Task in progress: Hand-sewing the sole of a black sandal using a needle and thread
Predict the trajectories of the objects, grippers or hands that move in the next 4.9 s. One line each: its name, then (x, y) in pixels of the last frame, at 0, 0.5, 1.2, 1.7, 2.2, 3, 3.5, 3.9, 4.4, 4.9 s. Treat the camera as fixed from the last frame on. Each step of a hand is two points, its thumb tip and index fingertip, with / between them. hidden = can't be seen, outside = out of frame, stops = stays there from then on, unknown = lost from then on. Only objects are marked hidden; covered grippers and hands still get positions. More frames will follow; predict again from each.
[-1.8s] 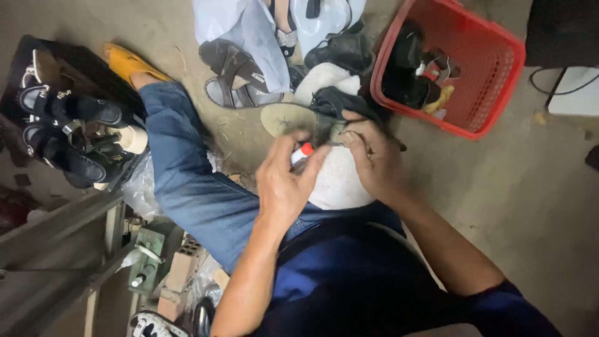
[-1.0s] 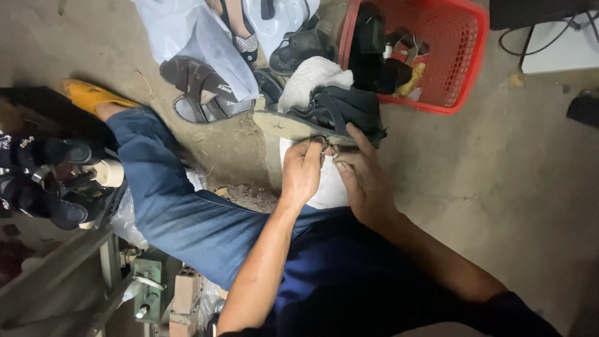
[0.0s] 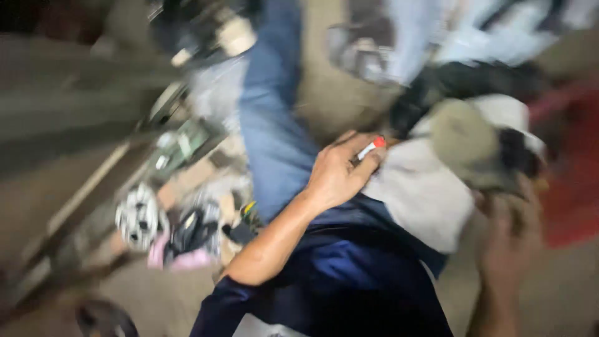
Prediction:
black ankle-strap sandal: (479, 150) (493, 123) (499, 146) (494, 138) (481, 142) (361, 124) (365, 140) (349, 160) (345, 153) (334, 63)
white lighter with red button: (371, 148) (203, 162) (209, 147) stops
wooden-handled sewing awl: hidden hidden hidden hidden (397, 184) (292, 212) (282, 214) (278, 214) (271, 209) (312, 138)
left hand: (378, 152)/(378, 140) (208, 157)/(210, 162) (213, 145)/(207, 149) (209, 125)/(207, 121) (431, 125)/(436, 130) (268, 175)/(277, 158) (254, 173)/(283, 145) (263, 181)/(250, 143) (260, 181)/(241, 140) (303, 93)/(298, 84)
right hand: (501, 204)/(500, 199) (520, 168)/(522, 167) (513, 210)/(510, 208) (512, 196)/(504, 196) (536, 193)/(527, 191) (469, 123)/(408, 135) (430, 183)/(430, 119) (424, 169)/(419, 131) (439, 171)/(448, 114) (485, 145)/(485, 138)

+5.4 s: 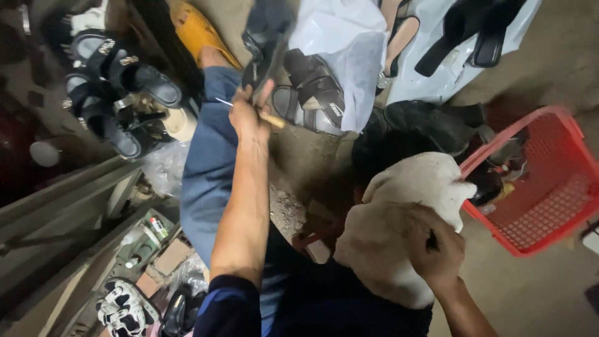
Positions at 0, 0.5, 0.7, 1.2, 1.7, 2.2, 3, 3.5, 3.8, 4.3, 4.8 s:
black ankle-strap sandal: (265, 39) (279, 64) stops
black ankle-strap sandal: hidden hidden hidden (376, 155) (316, 180) (335, 315) (366, 332) (325, 244) (319, 243) (301, 278) (328, 265)
wooden-handled sewing awl: (262, 115) (299, 153) (335, 147) hidden hidden hidden hidden (230, 295) (228, 287) (276, 296) (298, 329)
black sewing thread: hidden hidden hidden hidden (415, 248) (394, 272) (357, 315) stops
left hand: (245, 94)/(247, 88) (301, 123)/(304, 122) (350, 152)/(345, 142) (369, 164)/(365, 158) (329, 200)/(316, 202) outside/(310, 331) outside (244, 292)/(238, 274) (245, 287)/(246, 270) (298, 303)/(292, 282) (310, 336)/(309, 315)
right hand: (414, 222)/(410, 211) (422, 219)/(418, 211) (419, 222)/(413, 217) (422, 240)/(420, 226) (441, 262)/(432, 253) (395, 327)/(384, 306) (396, 308)/(398, 312) (377, 268)/(370, 248) (363, 268)/(359, 265) (326, 314)/(342, 303) (368, 299)/(367, 302)

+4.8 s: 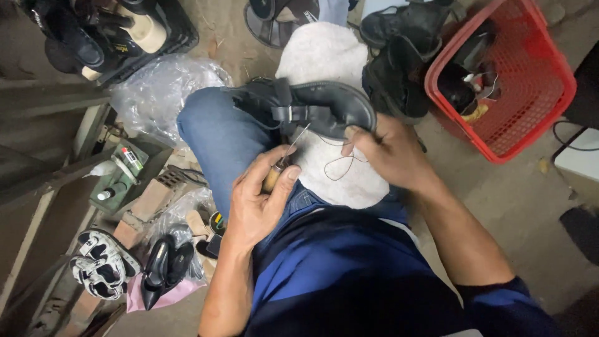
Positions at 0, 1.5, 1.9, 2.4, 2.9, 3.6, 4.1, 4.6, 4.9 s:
black ankle-strap sandal: (309, 106) (326, 108) (303, 124) (308, 111) (305, 118) (276, 127) (283, 131) stops
wooden-handled sewing awl: (281, 164) (321, 151) (290, 164) (298, 154) (288, 167) (267, 161) (251, 156) (237, 173) (237, 173)
black sewing thread: (339, 167) (339, 167) (339, 167) (339, 167) (339, 167) (339, 167) (345, 163) (351, 159) (342, 138)
left hand: (294, 169)/(292, 149) (332, 155)/(352, 139) (302, 172)/(316, 149) (302, 157)/(325, 138) (294, 165)/(309, 154) (243, 160)/(256, 160) (257, 160)/(258, 149) (316, 209)/(326, 199) (314, 185)/(318, 172)
right hand: (351, 132)/(350, 147) (376, 123)/(381, 150) (328, 152)/(345, 153) (335, 140)/(354, 143) (337, 154)/(340, 148) (283, 180)/(278, 156) (318, 171)/(321, 168) outside/(557, 86) (410, 120)/(399, 81)

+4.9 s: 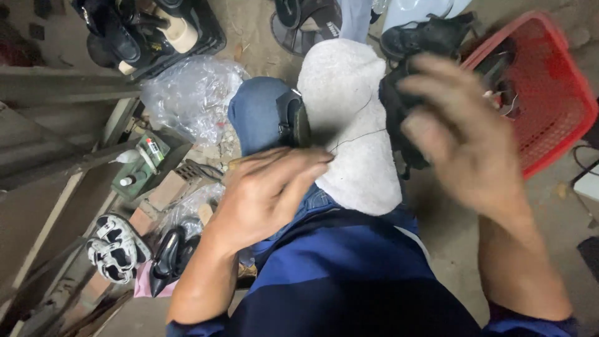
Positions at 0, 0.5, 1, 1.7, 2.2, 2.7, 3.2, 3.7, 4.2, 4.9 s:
black ankle-strap sandal: (295, 122) (295, 122) (295, 122) (295, 125) (288, 138) (303, 134) (303, 134) (338, 117) (323, 125) (306, 129)
wooden-handled sewing awl: (229, 168) (255, 160) (272, 155) (274, 170) (234, 194) (229, 202) (245, 191) (267, 174) (227, 234) (233, 200)
black sewing thread: (351, 139) (339, 139) (330, 118) (332, 121) (342, 123) (349, 184) (346, 153) (316, 149) (316, 159) (362, 126)
left hand: (321, 175)/(326, 165) (279, 110)/(289, 108) (275, 162)/(270, 155) (293, 170)/(276, 177) (252, 191)/(235, 204) (245, 190)/(233, 209) (274, 180)/(272, 176) (298, 162)/(302, 159) (250, 224)/(250, 242) (257, 186)/(258, 182)
right hand: (415, 123)/(407, 87) (389, 168)/(384, 165) (327, 147)/(315, 137) (329, 175)/(289, 150) (306, 174)/(264, 152) (372, 197)/(355, 198) (342, 189)/(337, 142) (373, 111)/(362, 112) (343, 123)/(359, 140) (469, 114)/(472, 119)

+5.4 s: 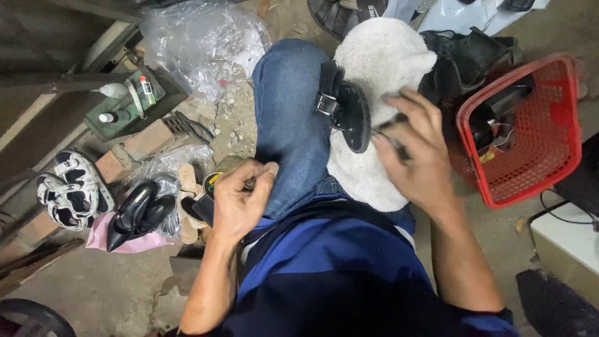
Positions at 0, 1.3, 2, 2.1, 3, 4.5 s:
black ankle-strap sandal: (344, 108) (375, 93) (379, 93) (375, 93) (362, 96) (345, 85)
wooden-handled sewing awl: (251, 183) (339, 149) (362, 136) (353, 140) (346, 151) hidden
black sewing thread: (382, 129) hidden hidden hidden hidden (404, 98)
left hand: (274, 169)/(269, 185) (341, 167)/(361, 145) (360, 153)/(389, 125) (351, 157)/(379, 130) (345, 162)/(377, 127) (300, 124)/(308, 119)
right hand: (378, 138)/(385, 144) (435, 96)/(420, 132) (428, 115)/(419, 133) (412, 130)/(407, 124) (389, 131)/(397, 129) (455, 91)/(459, 106)

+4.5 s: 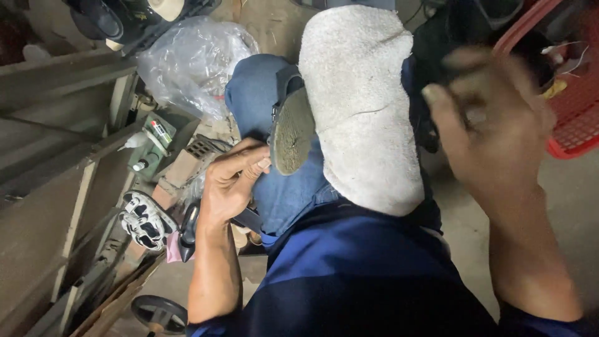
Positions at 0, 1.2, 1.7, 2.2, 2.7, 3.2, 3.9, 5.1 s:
black ankle-strap sandal: (291, 124) (291, 124) (291, 124) (291, 124) (291, 124) (291, 124) (291, 124) (335, 103)
wooden-handled sewing awl: hidden (290, 163) (288, 157) (279, 145) (258, 160) (214, 201) (242, 175) (278, 149)
black sewing thread: (365, 113) (339, 147) (338, 143) (315, 142) (293, 140) (301, 137) (346, 133) (415, 90)
left hand: (267, 164)/(276, 153) (287, 174)/(298, 158) (292, 168)/(299, 157) (296, 146)/(293, 150) (275, 146)/(254, 173) (230, 185)/(222, 199) (268, 164)/(258, 171) (312, 128)/(282, 147)
right hand: (425, 92)/(435, 108) (347, 170)/(335, 155) (351, 161)/(341, 149) (346, 153)/(333, 121) (328, 145)/(306, 138) (336, 134)/(312, 131) (365, 163)/(341, 127) (355, 143)/(386, 65)

